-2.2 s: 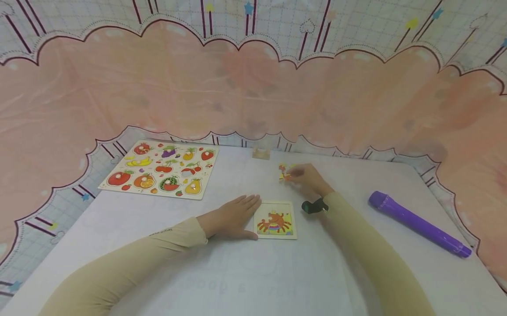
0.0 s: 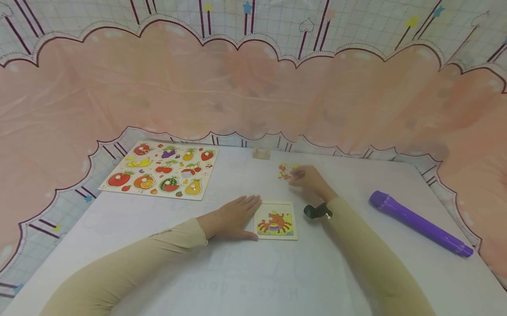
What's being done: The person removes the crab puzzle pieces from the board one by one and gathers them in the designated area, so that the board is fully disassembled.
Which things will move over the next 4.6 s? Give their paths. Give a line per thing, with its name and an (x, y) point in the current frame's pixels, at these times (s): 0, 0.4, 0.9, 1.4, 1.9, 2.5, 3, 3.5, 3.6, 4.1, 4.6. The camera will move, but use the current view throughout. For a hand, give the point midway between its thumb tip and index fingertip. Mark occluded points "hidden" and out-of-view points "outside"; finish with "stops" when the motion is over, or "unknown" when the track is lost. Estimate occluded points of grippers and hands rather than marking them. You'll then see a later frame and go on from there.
crab puzzle piece with orange body: (276, 219) (276, 219) (276, 219) (275, 218) (275, 218) (275, 218) (275, 217) (275, 217) (275, 216) (278, 208) (293, 191)
right hand: (284, 179) (280, 197) (269, 216) (268, 217) (269, 217) (268, 216) (269, 217) (269, 216) (270, 216) (273, 208) (288, 192)

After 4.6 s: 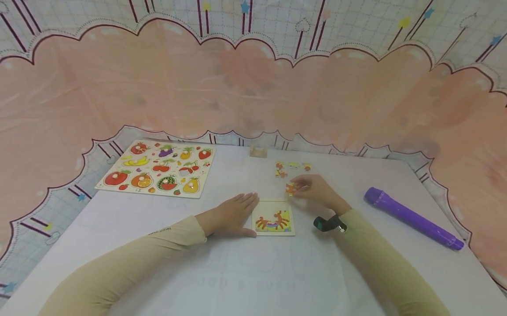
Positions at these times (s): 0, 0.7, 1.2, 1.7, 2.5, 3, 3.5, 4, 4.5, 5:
crab puzzle piece with orange body: (291, 189) (292, 177) stops
right hand: (286, 189) (289, 177) (290, 174) (291, 174) (286, 194) (278, 213) stops

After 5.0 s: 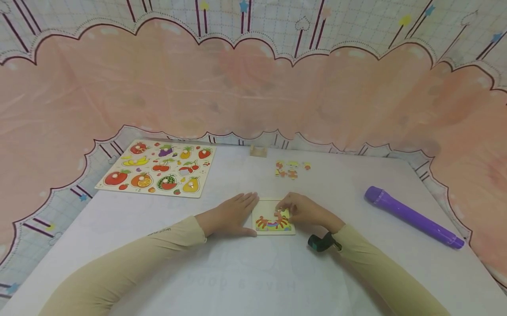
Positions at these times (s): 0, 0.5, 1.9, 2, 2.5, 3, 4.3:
orange and yellow crab puzzle piece: (283, 214) (283, 213) (289, 207) (291, 204) (302, 191) (306, 177) (306, 174)
right hand: (277, 215) (278, 215) (287, 207) (290, 205) (299, 193) (305, 179) (305, 176)

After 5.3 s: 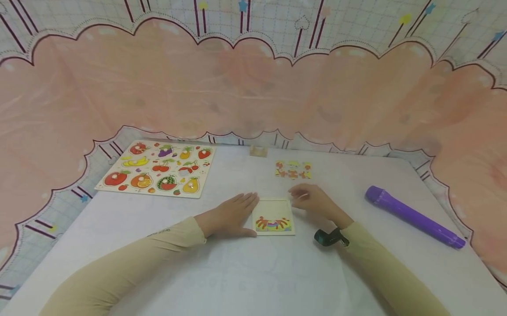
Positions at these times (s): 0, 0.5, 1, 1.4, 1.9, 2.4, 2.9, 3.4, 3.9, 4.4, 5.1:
crab puzzle piece with orange legs: (261, 225) (261, 225) (261, 225) (262, 225) (262, 224) (262, 224) (262, 223) (262, 222) (266, 216) (286, 191) (281, 180)
right hand: (285, 199) (263, 215) (259, 222) (259, 223) (259, 223) (259, 223) (257, 224) (257, 223) (261, 216) (283, 192) (277, 182)

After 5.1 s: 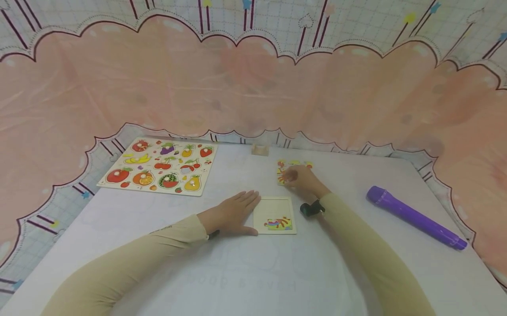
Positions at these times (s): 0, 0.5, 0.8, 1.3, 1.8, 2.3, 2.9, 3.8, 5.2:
crab puzzle piece with purple stripe: (273, 225) (273, 225) (273, 225) (273, 225) (273, 225) (273, 225) (272, 225) (272, 224) (288, 200)
right hand: (278, 181) (278, 181) (279, 181) (279, 181) (280, 197) (272, 221) (268, 225) (267, 223) (286, 199)

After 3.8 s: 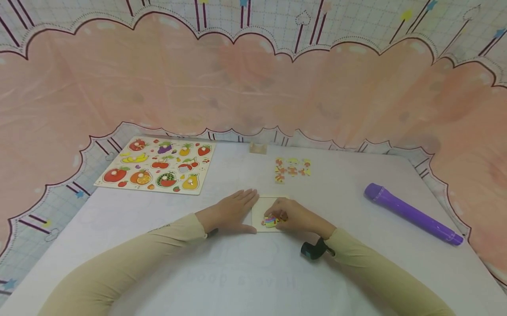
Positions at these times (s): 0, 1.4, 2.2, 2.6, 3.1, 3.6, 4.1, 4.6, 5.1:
crab puzzle piece with purple stripe: (270, 222) (286, 198) (292, 180) stops
right hand: (265, 221) (284, 198) (290, 181) (291, 182) (291, 182) (293, 181) (289, 196) (280, 217) (277, 219)

